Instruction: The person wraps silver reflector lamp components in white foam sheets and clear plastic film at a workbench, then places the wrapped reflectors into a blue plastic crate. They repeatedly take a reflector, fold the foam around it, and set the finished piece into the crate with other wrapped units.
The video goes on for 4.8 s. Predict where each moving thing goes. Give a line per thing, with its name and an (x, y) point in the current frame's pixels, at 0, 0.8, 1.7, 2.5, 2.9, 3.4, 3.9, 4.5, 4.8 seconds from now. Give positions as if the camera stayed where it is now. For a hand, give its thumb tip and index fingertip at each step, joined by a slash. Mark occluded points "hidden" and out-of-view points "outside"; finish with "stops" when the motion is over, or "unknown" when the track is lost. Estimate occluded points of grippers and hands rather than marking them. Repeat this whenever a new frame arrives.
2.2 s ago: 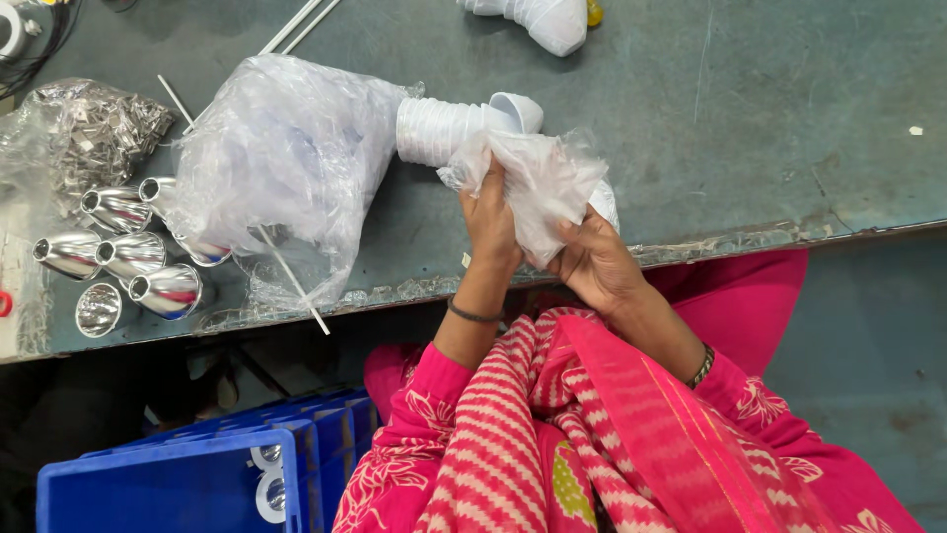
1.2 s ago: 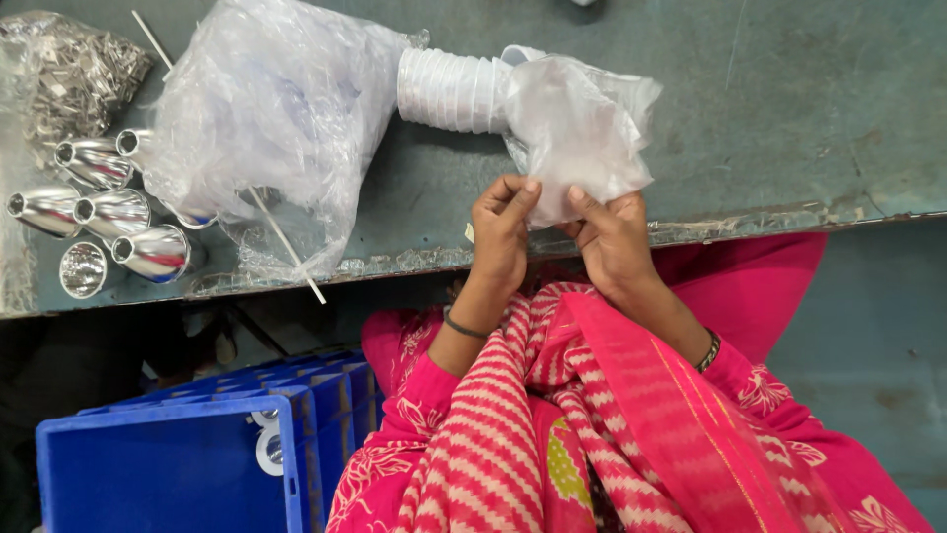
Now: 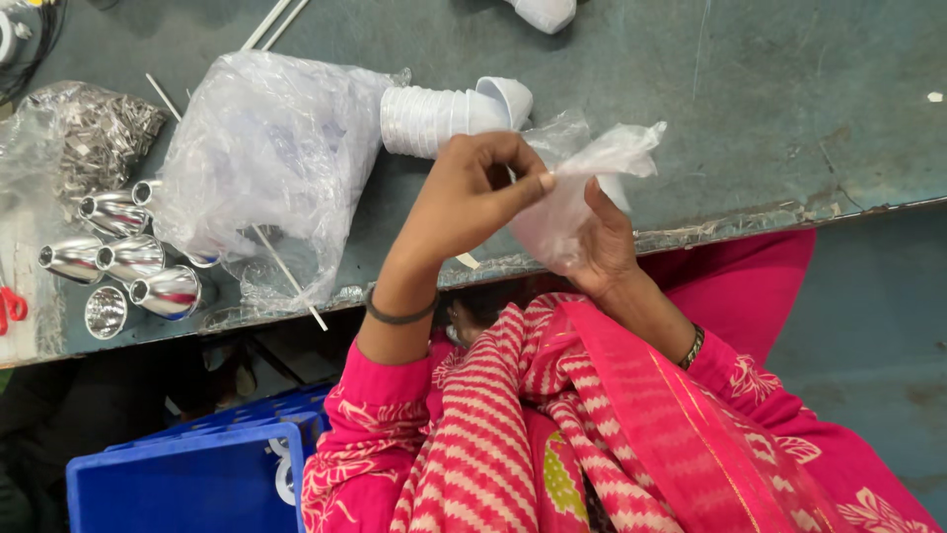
small clear plastic bag: (580, 192) (522, 168) (452, 154) (472, 223) (443, 232) (447, 235) (410, 236) stops
small clear plastic bag: (562, 136) (562, 136) (562, 136) (562, 136) (562, 136) (562, 136) (562, 136) (553, 160) (540, 141)
stack of clear round lenses: hidden hidden (565, 199) (505, 225) (473, 239) (480, 237) (466, 231) stops
thin stack of clear round lenses: hidden hidden hidden (584, 195) (584, 195) (584, 195) (584, 195) (559, 182) (534, 178)
left hand: (545, 176)/(531, 181) (464, 130)/(461, 108) (433, 149)/(439, 137) (483, 202)/(481, 207) (460, 218)/(448, 193) (461, 221)/(432, 187) (465, 224)/(412, 180) (594, 257)/(590, 232) (533, 229)/(557, 217)
right hand: (596, 176)/(545, 166) (587, 181)/(565, 162) (587, 200)/(580, 165) (527, 214)/(501, 200) (523, 234)/(497, 230) (513, 204)/(498, 165) (572, 155)/(574, 66) (592, 135)/(586, 139) (602, 111)/(588, 112)

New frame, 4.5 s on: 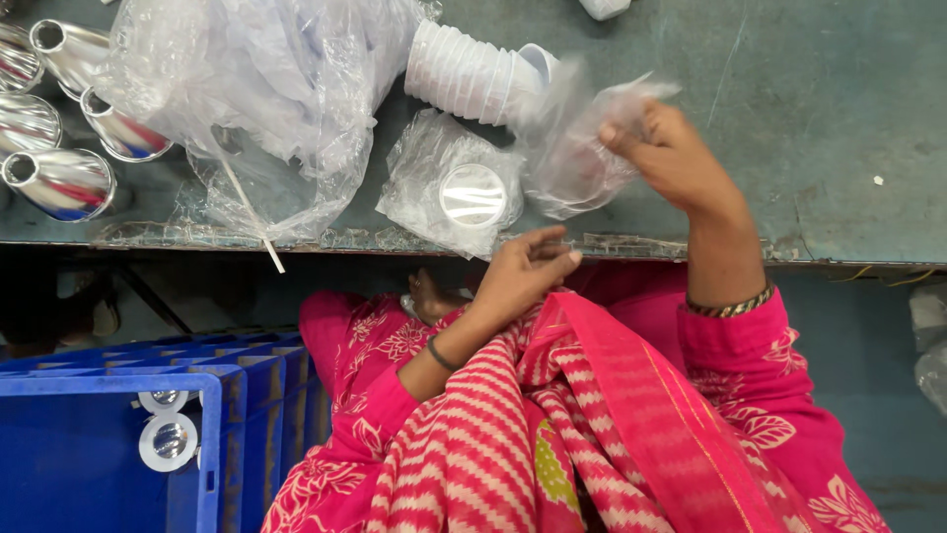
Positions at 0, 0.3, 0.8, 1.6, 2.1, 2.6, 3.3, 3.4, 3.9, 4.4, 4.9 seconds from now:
small clear plastic bag: (589, 145) (592, 121) (594, 157) (491, 77) (266, 247) (300, 253) (287, 206) (271, 184) hidden hidden hidden
thin stack of clear round lenses: (574, 170) (558, 159) (554, 171) (525, 200) (521, 204) (477, 189) hidden hidden hidden hidden hidden
large plastic bag of white wrappers: (266, 81) (266, 81) (266, 81) (266, 81) (266, 81) (266, 81) (266, 81) (266, 81) (316, 137) (242, 94) (268, 7)
left hand: (572, 253)/(565, 228) (522, 212)/(544, 206) (512, 162)/(509, 179) outside/(378, 37) (131, 236)/(158, 260) (187, 234)/(199, 259) (373, 231)/(354, 193) (334, 201)/(320, 163) unknown
right hand: (603, 134)/(593, 136) (625, 112)/(608, 110) (613, 140)/(568, 130) (547, 185)/(537, 150) (544, 180)/(542, 139) (501, 221)/(474, 196) (406, 210)/(388, 174) (416, 185)/(397, 130) (354, 74)/(353, 82) (351, 144)/(322, 159) (329, 76)/(287, 21)

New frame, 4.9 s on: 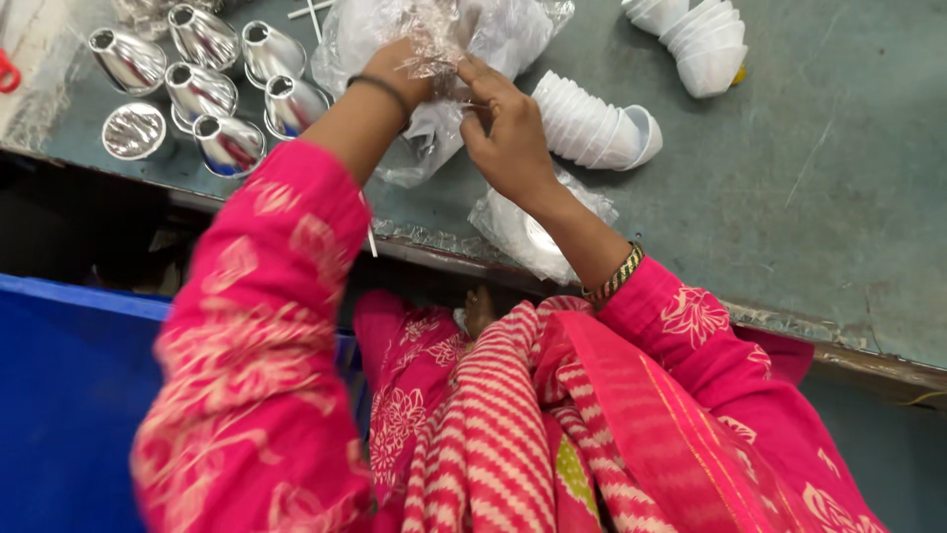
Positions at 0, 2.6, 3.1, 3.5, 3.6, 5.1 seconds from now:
large plastic bag of white wrappers: (436, 52) (417, 151) stops
white foam wrapper: hidden (705, 147) (556, 310) (508, 316) (508, 321) (497, 282)
left hand: (442, 70)/(449, 67) (648, 418)/(664, 424) (542, 323)/(543, 276) (531, 338)/(511, 293) (532, 339)/(515, 297) (457, 255)/(483, 237)
right hand: (472, 112)/(455, 65) (709, 169)/(731, 160) (527, 341)/(543, 325) (494, 361)/(500, 324) (492, 360)/(495, 330) (524, 306)/(601, 222)

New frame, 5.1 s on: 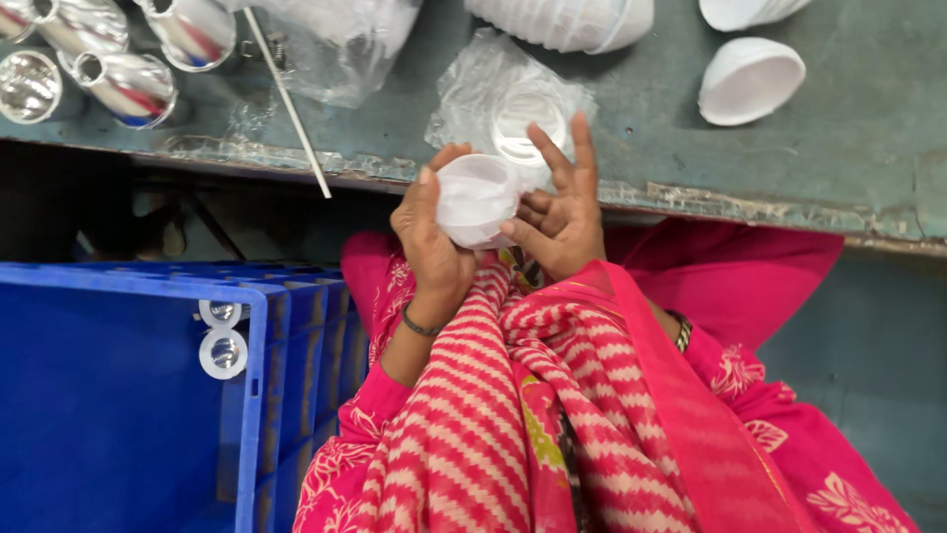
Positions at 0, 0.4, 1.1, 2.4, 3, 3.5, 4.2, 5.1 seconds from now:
large plastic bag of white wrappers: (337, 41) (337, 41) (337, 41) outside outside (276, 36) stops
silver reflector cup: hidden (525, 193) (672, 115) (618, 95) (618, 95) (626, 87) (419, 168) (437, 170)
white foam wrapper: (476, 200) (508, 194) (330, 153) hidden hidden hidden hidden hidden
left hand: (427, 175)/(456, 151) (457, 164)/(474, 163) (307, 168)/(245, 174) outside outside (392, 88)/(399, 70) (382, 165)/(415, 131) (476, 195)/(445, 130)
right hand: (509, 223)/(589, 114) (550, 189)/(600, 100) (698, 101)/(690, 62) (404, 59)/(369, 24) (467, 62)/(455, 33) (609, 123)/(638, 7) (525, 156)/(483, 90) (558, 147)/(542, 74)

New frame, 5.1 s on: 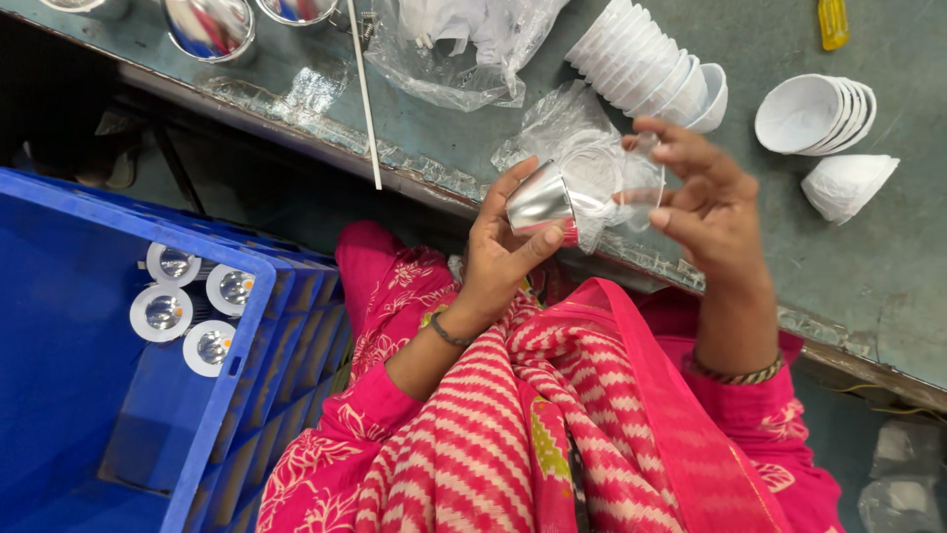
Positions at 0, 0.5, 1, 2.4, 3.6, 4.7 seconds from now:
silver reflector cup: (543, 204) (540, 212) (563, 228) (565, 231) (580, 232) (593, 238)
single clear round lens: (641, 181) (608, 212) (600, 229) (590, 230) (581, 242) (591, 241)
left hand: (555, 233)/(534, 165) (545, 219)/(540, 176) (572, 244)/(568, 186) (572, 246)/(573, 194) (577, 258)/(585, 228) (592, 248)/(584, 225)
right hand: (643, 213)/(653, 151) (596, 265)/(624, 160) (592, 283)/(602, 178) (588, 283)/(587, 194) (604, 247)/(601, 221) (620, 247)/(608, 215)

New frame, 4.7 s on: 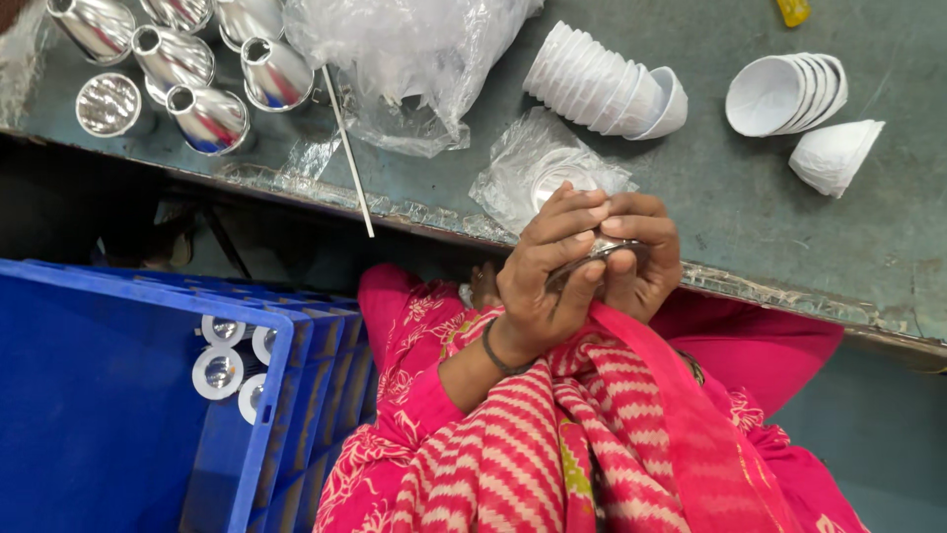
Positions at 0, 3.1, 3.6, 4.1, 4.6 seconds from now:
white foam-wrapped reflector: (840, 157) (828, 161) (797, 176) (861, 176) (555, 258)
white foam-wrapped reflector: (821, 158) (826, 134) (809, 163) (836, 165) (836, 165)
left hand: (601, 261)/(588, 241) (291, 164)/(229, 130) (652, 250)/(656, 198) (666, 302)/(667, 252) (565, 299)/(571, 239)
right hand: (629, 256)/(614, 226) (853, 161)/(895, 139) (774, 174)/(789, 191) (868, 189)/(825, 187) (533, 270)/(526, 261)

